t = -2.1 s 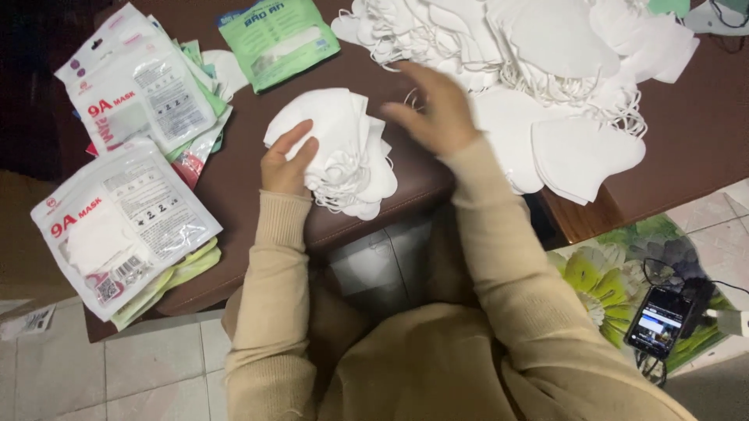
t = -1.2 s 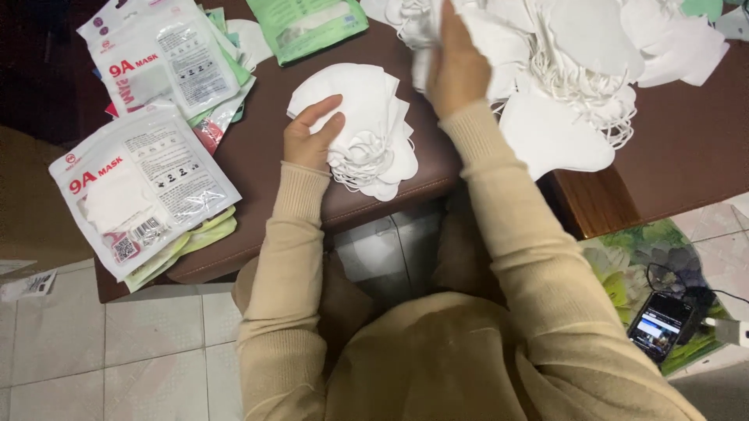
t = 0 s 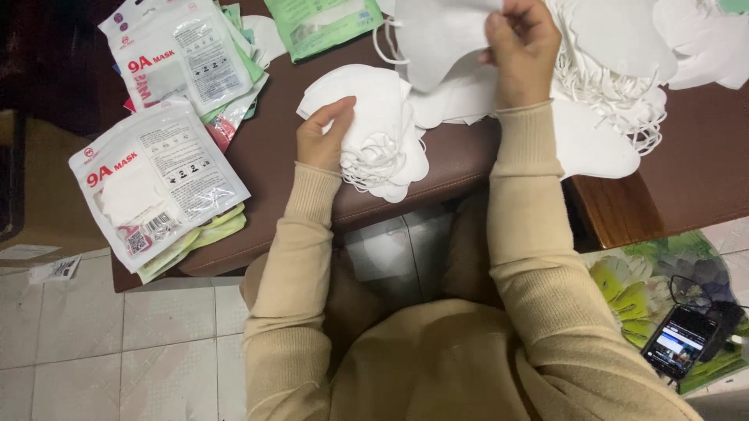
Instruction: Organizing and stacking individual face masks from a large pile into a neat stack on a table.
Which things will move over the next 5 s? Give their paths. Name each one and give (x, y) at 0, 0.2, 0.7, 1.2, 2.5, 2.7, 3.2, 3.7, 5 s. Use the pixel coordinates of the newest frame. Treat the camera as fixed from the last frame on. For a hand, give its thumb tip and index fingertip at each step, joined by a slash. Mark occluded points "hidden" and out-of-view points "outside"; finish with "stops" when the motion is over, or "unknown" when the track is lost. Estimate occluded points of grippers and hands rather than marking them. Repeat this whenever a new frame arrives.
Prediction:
white face mask: (439, 37) (424, 59) (365, 109) (365, 110) (343, 99) (343, 99) hidden hidden hidden
white face mask: hidden hidden (441, 62) (448, 56) (381, 88) (411, 62) (367, 101) stops
white face mask: hidden hidden hidden hidden hidden hidden (452, 56) (463, 40) (422, 71)
left hand: (351, 109)/(352, 100) (318, 88)/(354, 98) (353, 110)/(355, 102) (353, 110)/(354, 103) (334, 98)/(345, 100) (332, 97)/(343, 98) (356, 110)/(347, 103) (354, 109)/(339, 105) (339, 106)/(338, 91)
right hand: (490, 17)/(500, 12) (461, 40)/(472, 27) (455, 57)/(482, 26) (484, 27)/(481, 12) (432, 54)/(428, 54) (456, 41)/(457, 43) (470, 47)/(492, 21) (492, 27)/(498, 26) (419, 60)/(420, 37)

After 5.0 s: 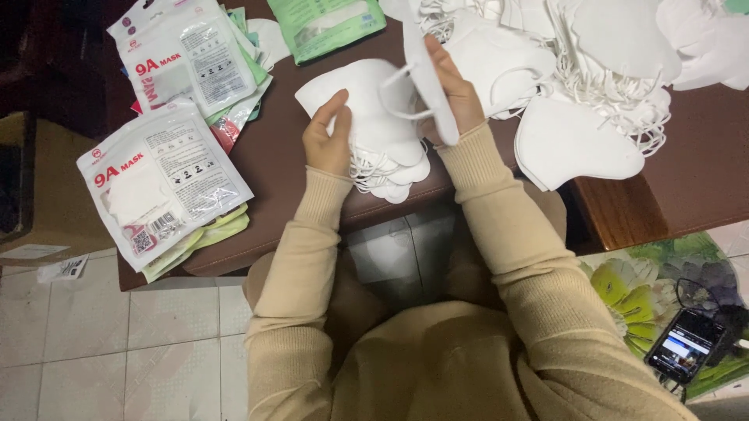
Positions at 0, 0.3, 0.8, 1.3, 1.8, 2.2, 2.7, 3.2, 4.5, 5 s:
white face mask: (426, 72) (368, 110) (362, 112) (362, 112) hidden hidden hidden hidden hidden hidden
white face mask: (497, 64) (497, 64) (472, 62) (408, 66) (362, 101) (363, 98) (363, 98) (363, 98) hidden hidden
white face mask: hidden hidden hidden hidden (467, 65) (467, 65) (472, 62) (398, 79) (364, 108) (364, 108)
left hand: (343, 108)/(343, 92) (351, 107)/(354, 99) (357, 117)/(355, 97) (350, 100)/(353, 93) (350, 112)/(307, 81) (356, 117)/(358, 98) (356, 116)/(356, 97) (348, 103)/(358, 93) (356, 114)/(293, 77) (360, 117)/(362, 103)
right hand: (423, 62)/(424, 39) (396, 80)/(399, 51) (478, 71)/(496, 55) (430, 53)/(440, 49) (460, 98)/(472, 56) (483, 95)/(491, 60) (479, 81)/(475, 76) (392, 88)/(407, 92) (466, 77)/(478, 34) (479, 55)/(484, 48)

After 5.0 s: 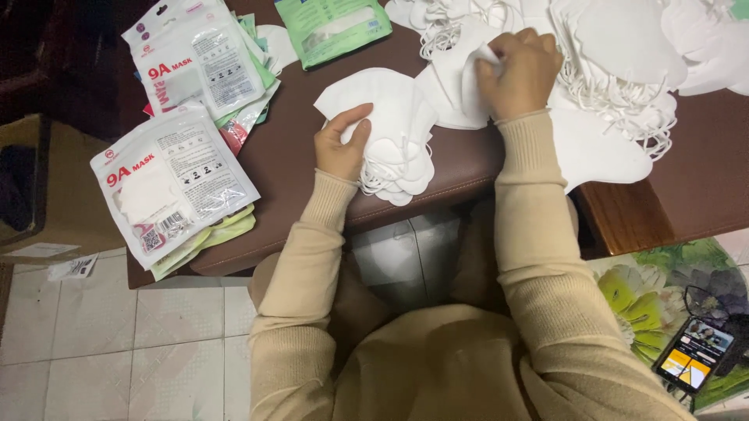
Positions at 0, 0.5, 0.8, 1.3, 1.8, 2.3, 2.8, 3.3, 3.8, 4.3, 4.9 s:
white face mask: (477, 76) (389, 106) (368, 113) (371, 116) (371, 116) hidden hidden hidden hidden hidden hidden
white face mask: hidden (477, 71) (477, 71) (463, 71) (452, 79) (385, 133) stops
white face mask: hidden hidden hidden hidden hidden (474, 71) (474, 71) (474, 71) (474, 71) (474, 71) (471, 51)
left hand: (366, 122)/(368, 109) (358, 113)/(353, 128) (361, 118)/(330, 91) (362, 125)/(373, 119) (360, 120)/(366, 108) stops
right hand: (484, 62)/(489, 54) (408, 75)/(419, 69) (461, 87)/(464, 52) (478, 88)/(484, 75) (486, 45)/(482, 39) (397, 103)/(404, 81) (479, 103)/(479, 78) (485, 90)/(485, 81) (497, 97)/(488, 91) (470, 106)/(475, 72) (500, 56)/(503, 49)

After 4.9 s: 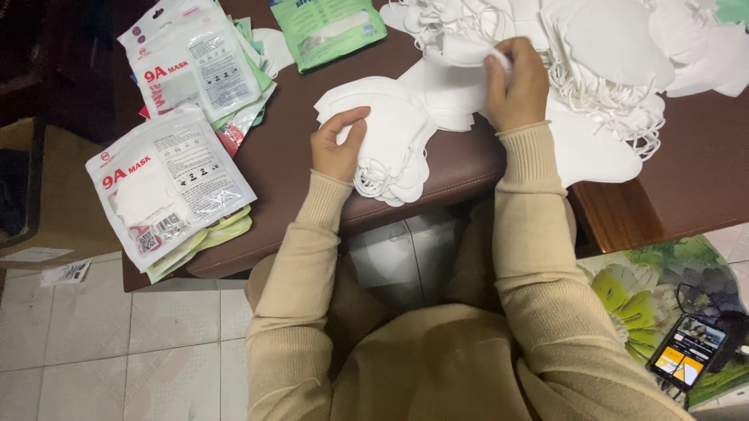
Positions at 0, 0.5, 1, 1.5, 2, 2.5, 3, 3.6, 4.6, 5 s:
stack of white masks: (377, 140) (377, 140) (368, 129) (356, 125) (350, 119) (345, 113) (335, 116) (362, 127) (374, 132) (374, 132)
white face mask: (466, 53) (394, 127) (374, 115) (360, 112) hidden hidden hidden hidden hidden hidden
white face mask: hidden hidden hidden hidden (393, 167) (393, 167) (426, 90) (370, 120) (373, 119) (369, 113)
left hand: (362, 122)/(366, 111) (347, 112)/(367, 117) (336, 105)/(339, 101) (315, 108)/(327, 100) (318, 105)/(325, 101) (310, 101)/(314, 98) (306, 104)/(304, 96) (346, 112)/(347, 107) (346, 112)/(345, 110) (343, 110)/(335, 97)
right hand: (493, 59)/(497, 52) (412, 96)/(411, 97) (428, 95)/(431, 88) (374, 126)/(398, 71) (481, 51)/(537, 8) (411, 105)/(417, 76) (448, 74)/(459, 63) (416, 71)/(422, 63) (496, 36)/(512, 15) (505, 11)/(515, 9)

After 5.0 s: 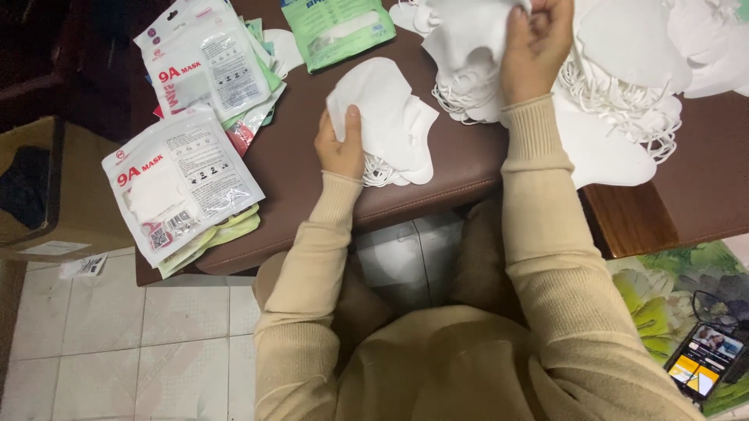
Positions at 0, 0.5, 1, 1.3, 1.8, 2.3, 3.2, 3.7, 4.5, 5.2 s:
white face mask: (474, 29) (365, 99) (375, 108) (375, 108) hidden hidden hidden hidden hidden hidden
white face mask: hidden (486, 36) (463, 46) (455, 36) (369, 108) (371, 118) hidden hidden hidden hidden
white face mask: hidden hidden hidden hidden (478, 35) (465, 51) (373, 117) (376, 123) hidden hidden
white face mask: hidden hidden hidden hidden hidden hidden (480, 50) (469, 51) (375, 119) hidden
white face mask: hidden hidden hidden hidden hidden hidden hidden hidden (464, 50) (403, 82)
left hand: (351, 110)/(344, 97) (352, 111)/(336, 98) (360, 120)/(368, 112) (355, 105)/(358, 99) (357, 113)/(347, 103) (353, 119)/(317, 87) (361, 119)/(336, 95) (357, 127)/(368, 118) (360, 115)/(359, 114) (346, 105)/(358, 107)
right hand: (514, 11)/(525, 9) (414, 68)/(425, 57) (498, 55)/(497, 44) (488, 45)/(489, 27) (431, 82)/(432, 60) (490, 60)/(487, 45) (404, 95)/(403, 86) (501, 40)/(512, 15) (475, 49)/(491, 26) (440, 62)/(452, 56)

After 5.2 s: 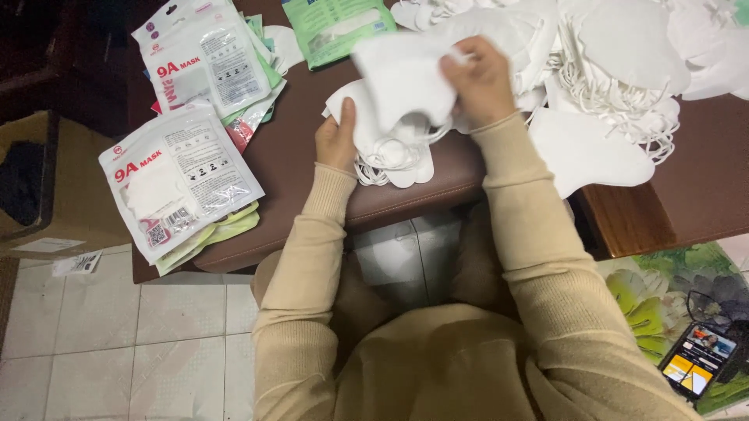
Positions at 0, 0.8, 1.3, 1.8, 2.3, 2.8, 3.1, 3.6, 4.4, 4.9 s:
white face mask: (406, 80) (377, 116) hidden hidden hidden hidden hidden hidden hidden hidden
white face mask: hidden (454, 66) (370, 106) (374, 120) (374, 120) hidden hidden hidden hidden hidden
white face mask: hidden hidden (480, 55) (464, 67) (424, 58) (383, 119) (384, 120) (384, 120) hidden hidden
white face mask: hidden hidden hidden hidden hidden (462, 68) (463, 65) (494, 34) (376, 117) (361, 107)
left hand: (348, 101)/(360, 104) (361, 113)/(358, 104) (328, 98)/(352, 95) (358, 116)/(323, 83) (350, 109)/(357, 99) (357, 110)/(360, 102) (359, 111)/(361, 104) (357, 110)/(361, 102) (338, 101)/(315, 79) (316, 101)/(320, 93)
right hand: (443, 59)/(455, 54) (488, 54)/(495, 48) (401, 95)/(410, 95) (496, 55)/(521, 32) (464, 43)/(480, 42) (475, 51)/(503, 21) (495, 52)/(506, 42) (539, 11)/(540, 17) (401, 81)/(403, 81) (401, 95)/(405, 78)

